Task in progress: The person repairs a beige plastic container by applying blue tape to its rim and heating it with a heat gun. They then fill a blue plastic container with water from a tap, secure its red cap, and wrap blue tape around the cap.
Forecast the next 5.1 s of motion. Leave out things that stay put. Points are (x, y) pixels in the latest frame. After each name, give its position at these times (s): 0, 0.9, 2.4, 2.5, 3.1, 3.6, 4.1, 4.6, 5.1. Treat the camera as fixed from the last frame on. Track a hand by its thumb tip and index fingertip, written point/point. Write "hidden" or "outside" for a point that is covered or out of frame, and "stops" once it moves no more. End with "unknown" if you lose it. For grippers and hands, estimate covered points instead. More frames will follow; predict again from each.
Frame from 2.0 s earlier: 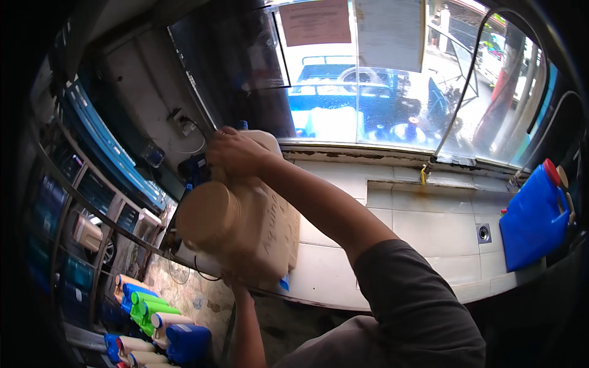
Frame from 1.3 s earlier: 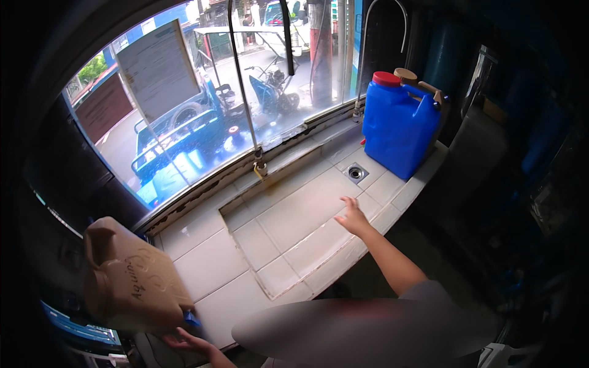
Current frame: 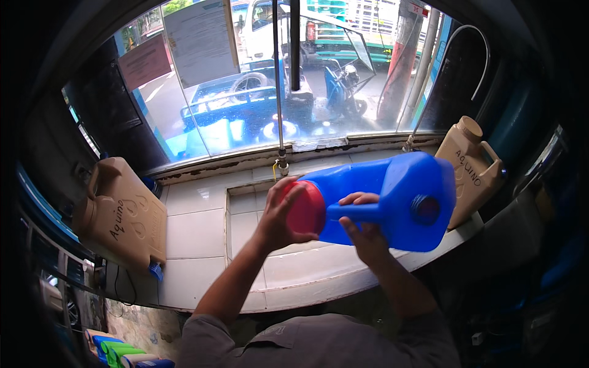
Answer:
blue plastic water container: (387, 202) (396, 199) (349, 215) (346, 215) (324, 208) (325, 203) (314, 209) stops
red screw cap: (304, 208) (295, 217) (201, 257) stops
left hand: (317, 231)/(306, 186) (276, 211)/(316, 218) (249, 224)/(240, 213) (258, 213)/(250, 203) (270, 147)/(275, 152) (245, 193)/(247, 185) (209, 306)/(208, 296) (177, 340)/(178, 326) (120, 284)/(120, 280)
right hand: (338, 221)/(354, 202) (292, 252)/(292, 246) (388, 178)/(382, 170) (383, 176)/(376, 170) (363, 166)/(355, 168) (360, 159)/(351, 163) (346, 236)/(358, 224) (210, 275)/(224, 258) (204, 251)/(220, 235)

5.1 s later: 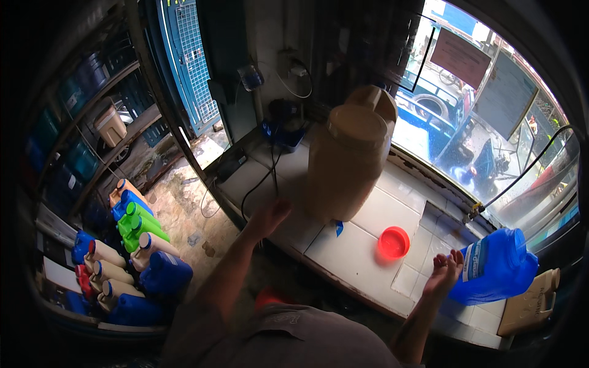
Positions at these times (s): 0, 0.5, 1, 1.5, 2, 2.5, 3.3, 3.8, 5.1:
left hand: (288, 211)/(288, 204) (320, 139)/(324, 134) (339, 135)/(341, 134) (344, 134)/(343, 128) (352, 133)/(356, 130) (352, 134)/(358, 131) (279, 131)/(279, 132) (286, 133)/(284, 133) (284, 193)/(289, 177)
right hand: (451, 257)/(458, 250) (423, 278)/(435, 278) outside outside (356, 367)/outside outside (373, 336)/(383, 336) (351, 363)/(361, 363) (314, 204)/(322, 185)

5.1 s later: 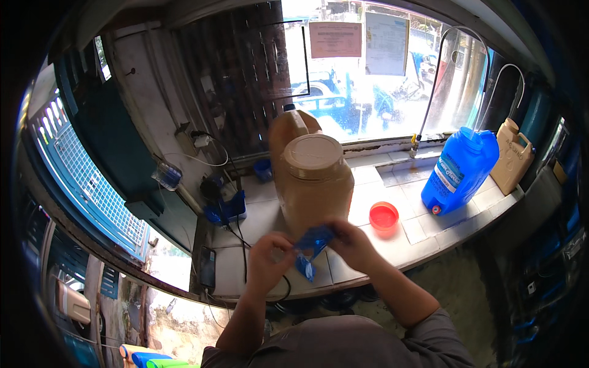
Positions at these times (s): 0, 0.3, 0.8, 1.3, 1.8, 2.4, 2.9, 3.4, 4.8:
blue plastic tape band: (311, 248) (323, 191) (305, 167) (312, 169) (318, 168) (318, 168) (318, 168) (312, 167) (300, 166)
dark blue heat gun: (214, 191) (214, 191) (214, 191) (214, 191) (214, 191) (216, 190) (272, 248) (436, 244) (452, 215)
left hand: (292, 255)/(287, 240) (279, 199)/(273, 189) (272, 144)/(275, 142) (313, 184)/(280, 146) (285, 207)/(244, 166) (211, 318)/(218, 295) (193, 246)/(196, 226) (333, 176)/(329, 126) (317, 174)/(314, 129)
right hand: (325, 243)/(319, 224) (372, 175)/(357, 160) (314, 132)/(309, 131) (326, 171)/(323, 132) (334, 181)/(357, 123) (216, 207)/(226, 194) (293, 251)/(285, 247) (427, 294)/(421, 269) (444, 247)/(428, 235)

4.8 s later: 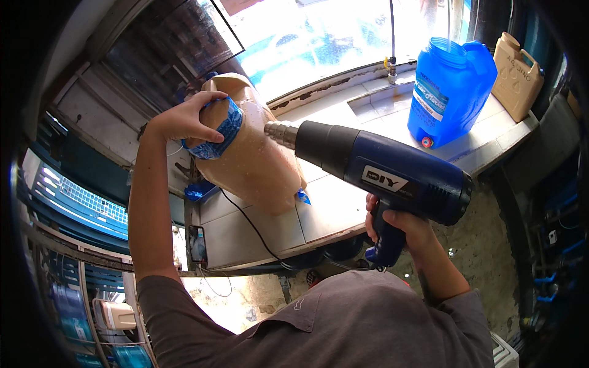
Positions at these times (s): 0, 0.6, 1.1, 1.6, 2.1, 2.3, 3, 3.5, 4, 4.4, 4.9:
blue plastic tape band: (219, 136) (218, 137) (216, 135) (219, 135) (227, 132) (227, 130) (231, 130) (226, 129) (218, 132) (227, 130) (227, 131)
dark blue heat gun: (382, 170) (374, 158) (377, 151) (367, 164) (367, 174) (365, 175) (368, 179) (367, 173) (344, 179) (366, 171) (395, 176)
left hand: (220, 145)/(222, 94) (224, 142)/(223, 95) (226, 136)/(223, 95) (230, 111)/(232, 98) (225, 102)/(206, 109) (216, 110)/(199, 126) (221, 99)/(224, 101) (180, 130)/(197, 128) (214, 173)/(185, 157) (233, 140)/(190, 123) (205, 103)/(207, 112)
right hand: (388, 214)/(372, 193) (388, 200)/(370, 188) (388, 198)/(369, 185) (384, 211)/(365, 195) (389, 216)/(371, 202) (391, 220)/(372, 204) (393, 226)/(378, 201) (394, 218)/(377, 197) (375, 228)/(365, 187) (386, 220)/(377, 184) (401, 225)/(391, 191)

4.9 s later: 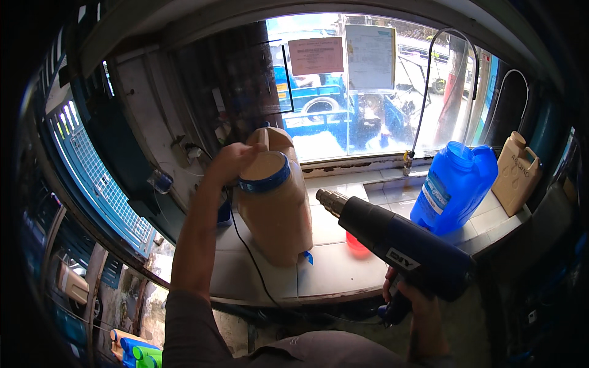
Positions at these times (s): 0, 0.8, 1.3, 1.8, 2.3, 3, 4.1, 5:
dark blue heat gun: (405, 247) (403, 249) (413, 247) (422, 245) (412, 223) (415, 274) (374, 293) (366, 290)
left hand: (261, 149)/(255, 155) (276, 153)/(269, 156) (268, 186)/(271, 151) (279, 187)/(287, 160) (281, 185)/(287, 160) (302, 255)/(302, 256) (302, 253)/(302, 257) (299, 251)/(301, 256)
right hand: (399, 285)/(395, 260) (401, 286)/(390, 268) (408, 283)/(399, 264) (416, 281)/(408, 262) (421, 260)/(402, 245) (408, 301)/(401, 291) (364, 317)/(367, 314) (362, 310)/(360, 307)

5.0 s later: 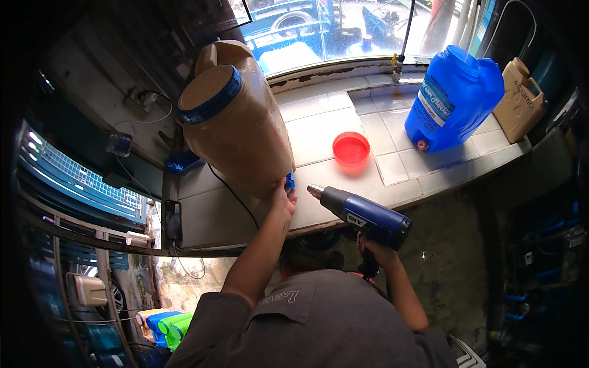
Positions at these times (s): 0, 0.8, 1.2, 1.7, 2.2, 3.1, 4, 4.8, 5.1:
dark blue heat gun: (364, 217) (363, 217) (365, 214) (358, 215) (352, 216) (361, 212) (348, 221) (377, 212) (410, 199)
left hand: (282, 176)/(286, 181) (283, 177)/(287, 181) (283, 178)/(287, 179) (284, 178)/(287, 179) (284, 176)/(289, 179) (284, 186)/(289, 183) (289, 174)/(294, 177) (289, 189)/(292, 181) (289, 185)/(295, 180)
right hand: (360, 242)/(358, 237) (358, 240)/(359, 238) (361, 239)/(360, 233) (355, 239)/(360, 239) (347, 245)/(351, 223) (358, 239)/(360, 232) (346, 246)/(346, 232) (371, 238)/(373, 234) (399, 233)/(398, 221)

